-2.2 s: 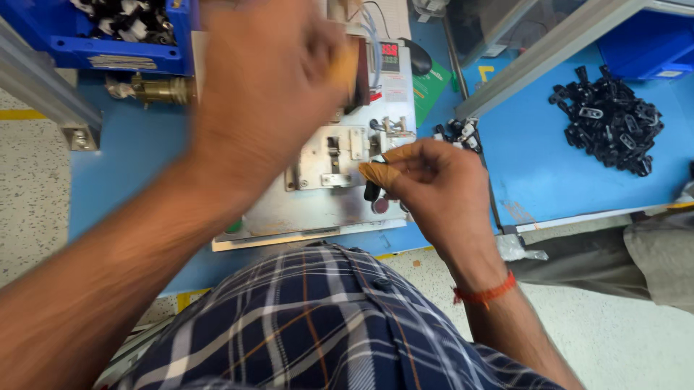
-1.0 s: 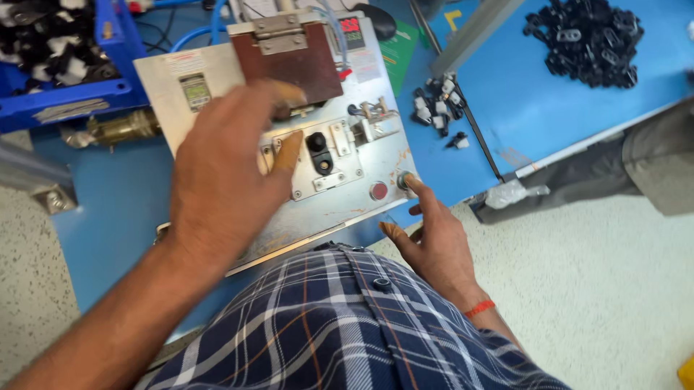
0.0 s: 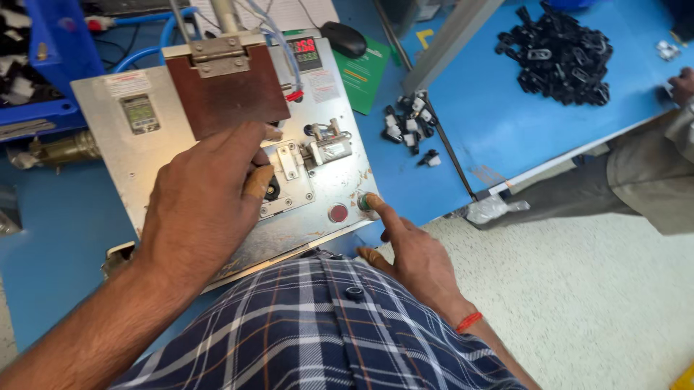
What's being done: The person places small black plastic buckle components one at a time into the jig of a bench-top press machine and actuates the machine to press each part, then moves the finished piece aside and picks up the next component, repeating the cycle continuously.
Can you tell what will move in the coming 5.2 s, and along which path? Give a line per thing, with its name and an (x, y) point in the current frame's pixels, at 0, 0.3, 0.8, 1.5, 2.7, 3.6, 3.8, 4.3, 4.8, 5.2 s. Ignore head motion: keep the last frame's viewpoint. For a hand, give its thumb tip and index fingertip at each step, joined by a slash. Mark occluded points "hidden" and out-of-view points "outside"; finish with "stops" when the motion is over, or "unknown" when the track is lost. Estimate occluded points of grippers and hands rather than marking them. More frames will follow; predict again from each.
black and white plastic buckle: (269, 184) (269, 184) (269, 184) (269, 184) (269, 184) (269, 184) (269, 184) (263, 178) (83, 225) hidden
black and white plastic buckle: (430, 159) (430, 159) (430, 159) (417, 157) (390, 223) (377, 248) (363, 249) (356, 228) (272, 172) (268, 178)
left hand: (267, 175)/(270, 141) (264, 172)/(262, 134) (254, 168)/(236, 127) (242, 164)/(220, 111) (270, 169)/(248, 126) (281, 174)/(267, 123) (282, 169)/(270, 115) (279, 148)/(283, 92) (123, 209)/(61, 149) (36, 127)/outside
right hand: (358, 255)/(373, 195) (364, 254)/(370, 191) (388, 210)/(405, 166) (417, 154)/(434, 133) (376, 235)/(370, 197) (370, 252)/(371, 203) (378, 239)/(368, 223) (364, 214)/(369, 199) (272, 159)/(280, 143) (281, 158)/(294, 143)

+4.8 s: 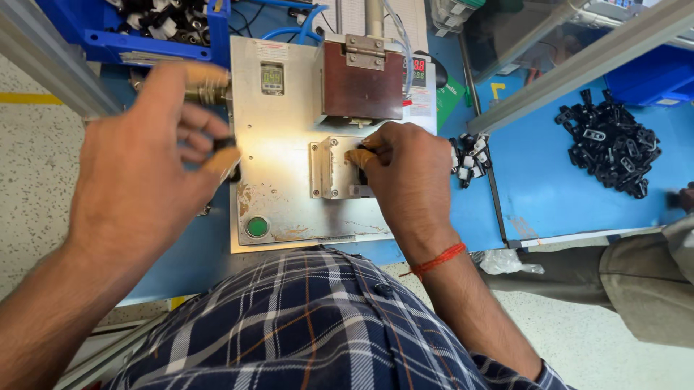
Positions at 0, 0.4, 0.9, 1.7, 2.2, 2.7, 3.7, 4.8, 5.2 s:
black and white plastic buckle: hidden hidden hidden hidden hidden (456, 174) (440, 245) (415, 253) (397, 266)
left hand: (228, 157)/(209, 92) (181, 68)/(173, 7) (332, 172)/(334, 137) (352, 160)/(357, 139) (336, 159)/(330, 125) (318, 159)/(321, 118) (332, 157)/(332, 120) (353, 167)/(364, 123) (359, 162)/(368, 115)
right hand: (357, 155)/(367, 143) (369, 156)/(381, 147) (389, 268)/(426, 217) (407, 270)/(417, 213) (434, 219)/(451, 193) (449, 175)/(463, 169) (416, 251)/(415, 204) (410, 267)/(407, 232) (410, 266)/(397, 251)

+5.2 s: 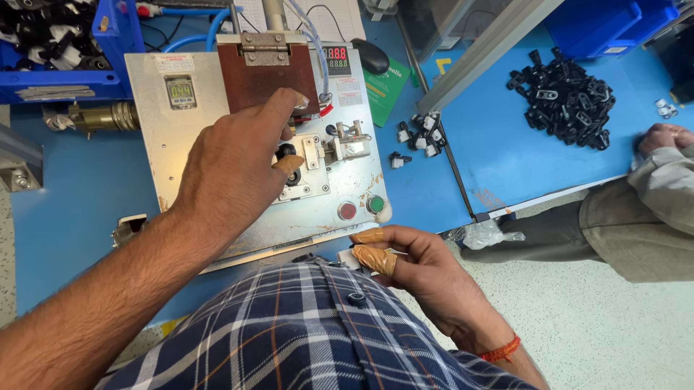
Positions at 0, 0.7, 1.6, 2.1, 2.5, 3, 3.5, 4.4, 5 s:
black and white plastic buckle: (354, 259) (297, 165) stops
black and white plastic buckle: (399, 160) (399, 160) (399, 160) (399, 160) (399, 160) (399, 160) (399, 160) (392, 172) (403, 231)
left hand: (298, 160)/(295, 111) (150, 46)/outside (203, 83)/(175, 29) (292, 172)/(300, 138) (289, 177)/(289, 141) (286, 153)/(284, 119) (271, 157)/(252, 114) (266, 156)/(240, 107) (261, 168)/(237, 130)
right hand: (371, 256)/(359, 243) (302, 159)/(313, 140) (362, 242)/(396, 196) (359, 258)/(384, 202) (368, 257)/(379, 200) (395, 246)/(375, 197) (405, 215)/(415, 188) (386, 178)/(395, 160) (395, 237)/(367, 198)

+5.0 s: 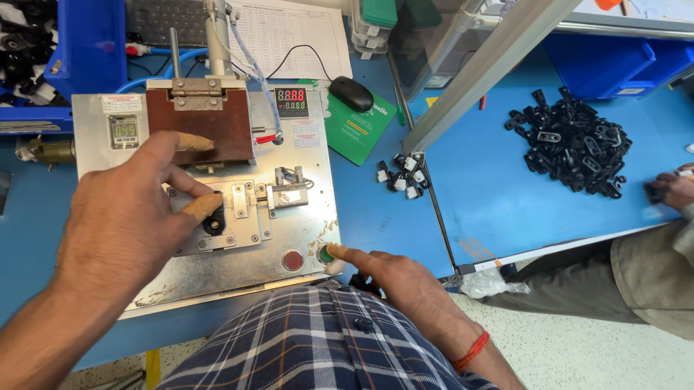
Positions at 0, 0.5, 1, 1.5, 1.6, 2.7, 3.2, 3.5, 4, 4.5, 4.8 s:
black and white plastic buckle: (362, 283) (358, 307) (327, 302) (300, 315) (292, 311) (210, 213) stops
left hand: (205, 208)/(182, 169) (217, 210)/(216, 185) (230, 216)/(226, 186) (240, 202)/(235, 166) (244, 198)/(239, 163) outside (204, 223)/(201, 181) (240, 212)/(246, 179) (232, 202)/(231, 170) (215, 204)/(200, 158) (207, 204)/(182, 162)
right hand: (355, 288)/(327, 243) (351, 314)/(345, 248) (327, 303)/(337, 264) (336, 304)/(321, 286) (332, 304)/(323, 281) (287, 216)/(308, 198) (315, 312)/(356, 250) (317, 315)/(356, 247) (369, 294)/(347, 243) (378, 243)/(407, 213) (409, 177)/(436, 162)

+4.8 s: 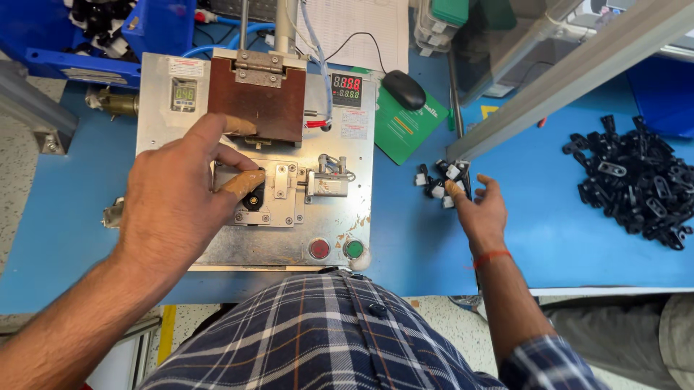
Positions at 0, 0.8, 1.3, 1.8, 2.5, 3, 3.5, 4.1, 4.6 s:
black and white plastic buckle: (253, 193) (253, 193) (253, 193) (253, 193) (239, 154) (144, 172) hidden hidden hidden
black and white plastic buckle: hidden (449, 203) (370, 298) (353, 266) (281, 216) (255, 193) stops
left hand: (250, 181)/(233, 136) (257, 177)/(249, 129) (266, 207)/(260, 157) (284, 192)/(281, 151) (262, 126)/(246, 98) (158, 164)/(143, 122) (130, 43)/outside (283, 198)/(288, 168) (274, 183)/(282, 157)
right hand: (448, 186)/(480, 176) (434, 209)/(458, 198) (366, 302)/(372, 250) (371, 267)/(369, 245) (311, 209)/(329, 200) (286, 179)/(299, 167) (340, 270)/(381, 241) (340, 300)/(380, 247) (348, 306)/(375, 243)

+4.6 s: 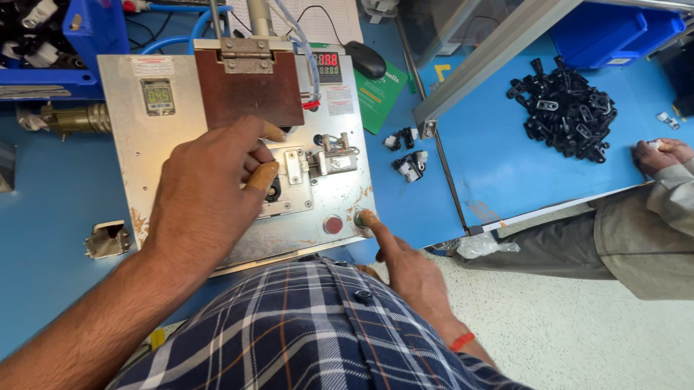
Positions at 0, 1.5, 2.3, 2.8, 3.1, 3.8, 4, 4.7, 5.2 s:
black and white plastic buckle: (271, 184) (271, 184) (271, 184) (271, 184) (271, 184) (271, 184) (271, 184) (254, 142) (91, 157)
black and white plastic buckle: hidden (403, 166) (406, 178) (400, 200) (368, 240) (360, 266) (346, 267) (313, 194) (293, 175)
left hand: (271, 170)/(274, 143) (243, 173)/(226, 118) (241, 168)/(226, 125) (249, 168)/(237, 131) (258, 170)/(260, 132) (280, 177)/(281, 135) (278, 170)/(284, 121) (243, 112)/(238, 67) (99, 143)/(80, 77)
right hand: (356, 272)/(366, 210) (382, 170)/(396, 158) (415, 180)/(413, 170) (393, 211)/(397, 195) (368, 238)/(367, 214) (363, 254)/(361, 228) (370, 255)/(357, 242) (310, 186)/(323, 174) (280, 164)/(291, 148)

